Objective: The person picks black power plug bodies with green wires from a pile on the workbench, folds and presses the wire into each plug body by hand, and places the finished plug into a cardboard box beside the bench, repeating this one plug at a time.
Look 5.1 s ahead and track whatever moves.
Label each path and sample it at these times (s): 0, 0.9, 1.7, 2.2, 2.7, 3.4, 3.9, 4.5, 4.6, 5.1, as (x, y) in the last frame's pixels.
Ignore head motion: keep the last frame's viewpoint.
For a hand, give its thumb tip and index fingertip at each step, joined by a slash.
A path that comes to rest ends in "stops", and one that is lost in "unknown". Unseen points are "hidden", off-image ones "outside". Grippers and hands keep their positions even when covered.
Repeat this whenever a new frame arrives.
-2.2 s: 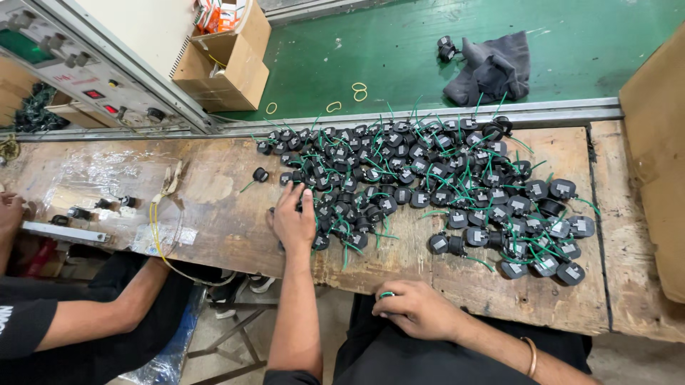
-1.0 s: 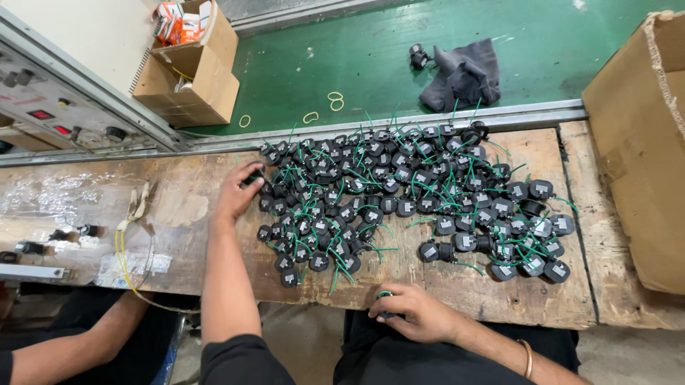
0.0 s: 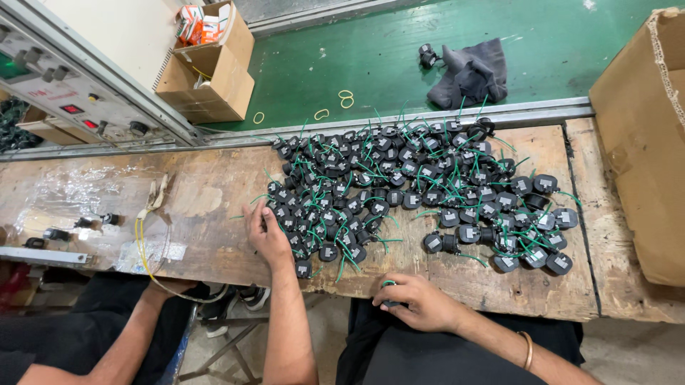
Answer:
black plug with green wire: hidden hidden (294, 232) (294, 232) (309, 234) (382, 257) (473, 286) (453, 281) (467, 272) (460, 294)
left hand: (266, 202)/(261, 194) (327, 266)/(285, 212) (375, 260)/(349, 210) (390, 256)/(362, 205) (330, 250)/(305, 224) (445, 286)/(458, 285) (429, 291)/(432, 283) (416, 273)/(426, 269) (390, 263)/(396, 255) (346, 243)/(338, 239)
right hand: (388, 310)/(378, 304) (389, 310)/(380, 306) (389, 307)/(381, 301) (409, 291)/(398, 285) (425, 291)/(420, 288) (439, 286)/(438, 256) (419, 298)/(423, 275) (420, 288)/(428, 268) (427, 283)/(439, 266) (419, 301)/(438, 290)

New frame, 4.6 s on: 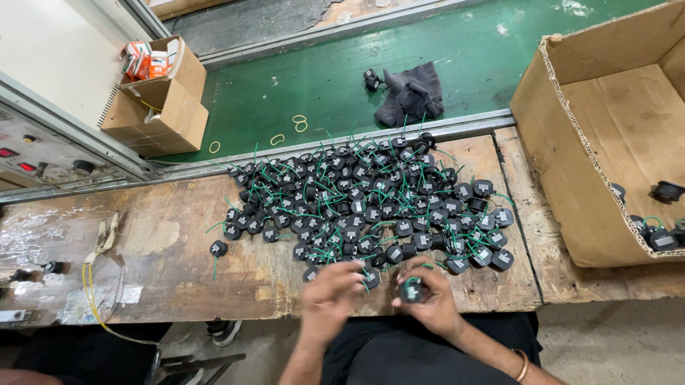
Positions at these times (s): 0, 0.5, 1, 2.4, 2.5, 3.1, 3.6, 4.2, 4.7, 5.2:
black plug with green wire: (411, 291) (408, 313) (405, 312) (398, 307) (396, 306) (398, 313) (427, 284) (429, 284) (421, 284) (421, 280)
black plug with green wire: (311, 275) (301, 280) (300, 282) (398, 299) (397, 297) (395, 305) (427, 271) stops
black plug with green wire: hidden (332, 271) (332, 271) (332, 271) (332, 271) (332, 271) (339, 271) (289, 289) (295, 264) (285, 235)
left hand: (355, 287)/(360, 279) (311, 272)/(303, 269) (311, 277)/(302, 269) (383, 296)/(389, 288) (391, 300)/(386, 292) (356, 294)/(346, 290) (343, 293)/(350, 274) (298, 280)/(284, 265) (307, 252)/(295, 240) (295, 224)/(288, 218)
right hand: (392, 303)/(402, 285) (386, 322)/(404, 309) (391, 317)/(408, 304) (396, 313)/(397, 286) (395, 309)/(395, 284) (394, 318)/(392, 295) (433, 283)/(421, 264) (429, 284)/(420, 262) (433, 281)/(422, 262) (437, 281)/(426, 263)

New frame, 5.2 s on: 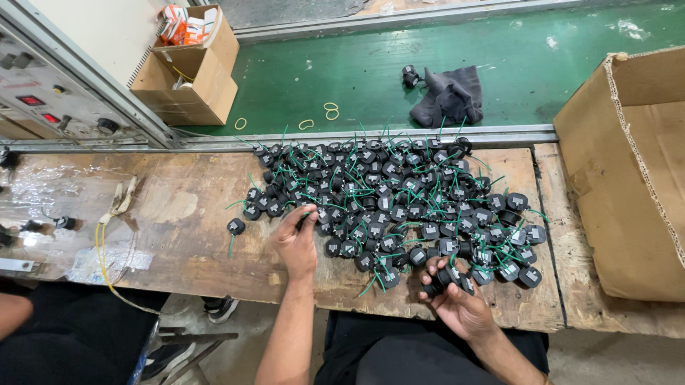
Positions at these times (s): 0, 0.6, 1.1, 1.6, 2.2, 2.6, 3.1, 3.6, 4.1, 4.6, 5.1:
black plug with green wire: (464, 284) (462, 286) (462, 288) (449, 295) hidden hidden hidden hidden (434, 307) (598, 330) hidden
black plug with green wire: (447, 276) (443, 277) (445, 276) (431, 284) hidden hidden hidden hidden (416, 295) (573, 316) hidden
black plug with green wire: (304, 221) (387, 284) (427, 283) (412, 288) hidden hidden hidden hidden hidden hidden hidden
left hand: (315, 212)/(309, 204) (380, 261)/(372, 256) (412, 278)/(414, 271) (413, 284)/(406, 273) (436, 310)/(442, 296) (424, 307)/(439, 302) (436, 309)/(445, 294) (422, 311)/(437, 296) (395, 295)/(400, 283) (304, 257)/(296, 247) (320, 255)/(315, 243)
right hand: (453, 288)/(442, 268) (449, 289)/(438, 266) (437, 287)/(434, 263) (418, 296)/(418, 272) (397, 311)/(394, 284) (399, 306)/(396, 281) (401, 309)/(397, 284) (404, 311)/(401, 275) (404, 309)/(407, 283) (537, 320)/(556, 291) (680, 215)/outside

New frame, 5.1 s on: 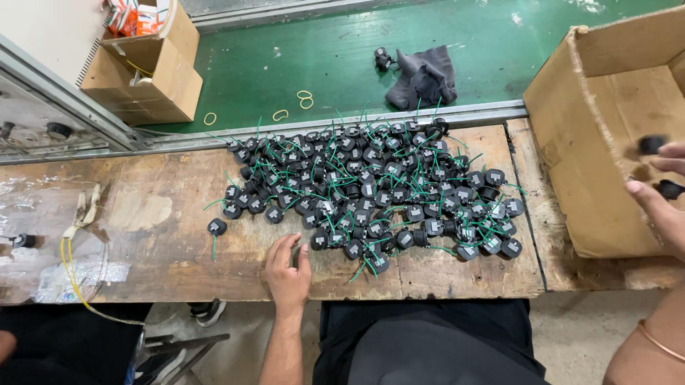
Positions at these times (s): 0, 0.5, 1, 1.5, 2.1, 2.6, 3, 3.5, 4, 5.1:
black plug with green wire: hidden hidden (322, 238) (322, 238) (322, 238) (326, 246) (303, 251) (413, 289) (414, 292) (418, 274)
black plug with green wire: hidden hidden hidden hidden hidden hidden (335, 240) (335, 240) (335, 240) (299, 253)
left hand: (305, 246)/(298, 235) (316, 249)/(308, 226) (438, 337)/(460, 324) outside (320, 243)/(311, 227) (332, 247)/(321, 240) (303, 246)/(302, 237) (399, 278)/(406, 273) (386, 285)/(380, 279) (292, 247)/(294, 239)
right hand: (638, 177)/(661, 164) (505, 261)/(508, 241) (429, 375)/(394, 298) outside/(428, 360) (399, 319)/(384, 299) (375, 307)/(363, 293) (391, 298)/(378, 277) (388, 296)/(383, 273) (390, 297)/(390, 277) (391, 287)/(386, 250)

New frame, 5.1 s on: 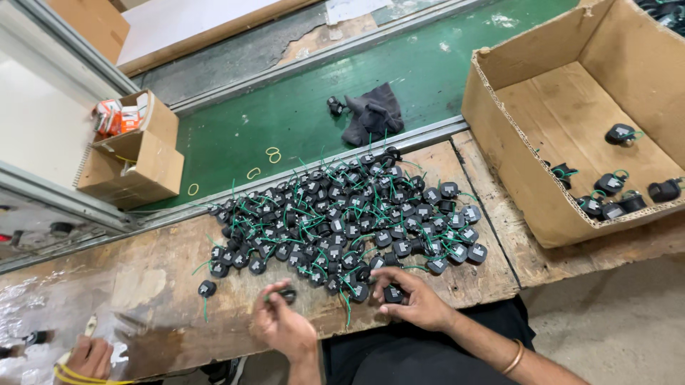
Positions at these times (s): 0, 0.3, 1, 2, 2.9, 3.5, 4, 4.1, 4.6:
black plug with green wire: (287, 296) (390, 304) (394, 308) (401, 294) hidden hidden hidden hidden hidden
black plug with green wire: hidden (316, 278) hidden (299, 285) (388, 304) (404, 299) (406, 311) (407, 311) (409, 306)
black plug with green wire: hidden hidden hidden hidden (306, 273) (306, 273) (303, 277) (298, 279) (369, 299)
left hand: (281, 291)/(281, 284) (375, 285)/(378, 280) (328, 293)/(321, 286) (277, 281)/(260, 275) (392, 309)/(377, 306) (321, 295)/(315, 283) (311, 288)/(307, 275) (297, 288)/(293, 278) (350, 289)/(352, 290)
right hand: (381, 312)/(370, 277) (377, 318)/(370, 292) (381, 323)/(378, 303) (380, 307)/(375, 288) (381, 315)/(381, 300) (386, 316)/(393, 300) (383, 327)/(391, 311) (382, 326)/(389, 309) (384, 323)/(376, 280)

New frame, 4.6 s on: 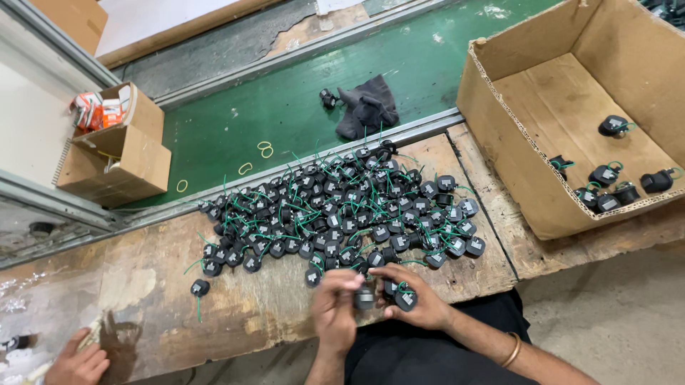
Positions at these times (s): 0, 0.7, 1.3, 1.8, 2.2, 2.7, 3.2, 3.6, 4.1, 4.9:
black plug with green wire: (406, 299) (396, 307) (425, 276) (421, 279) (417, 278) (416, 276) (416, 280) (418, 289) (418, 287) (425, 295)
black plug with green wire: (365, 294) (383, 298) (402, 271) (402, 269) (399, 269) (399, 267) (398, 271) (401, 282) (399, 280) (406, 287)
black plug with green wire: (314, 277) (314, 277) (314, 277) (314, 277) (321, 287) (331, 300) (383, 288) (386, 298) (386, 297) (392, 304)
left hand: (346, 285)/(348, 285) (379, 290)/(368, 292) (314, 293)/(313, 279) (327, 296)/(327, 282) (329, 295)/(318, 277) (334, 290)/(333, 283) (370, 289)/(369, 285) (380, 298)/(371, 290) (380, 294)/(373, 287) (385, 301)/(379, 298)
right hand: (380, 317)/(371, 274) (378, 311)/(373, 285) (405, 285)/(392, 258) (398, 288)/(387, 263) (396, 289)/(383, 264) (399, 285)/(382, 261) (391, 294)/(383, 261) (392, 308)/(383, 278) (395, 305)/(384, 279) (399, 315)/(392, 288)

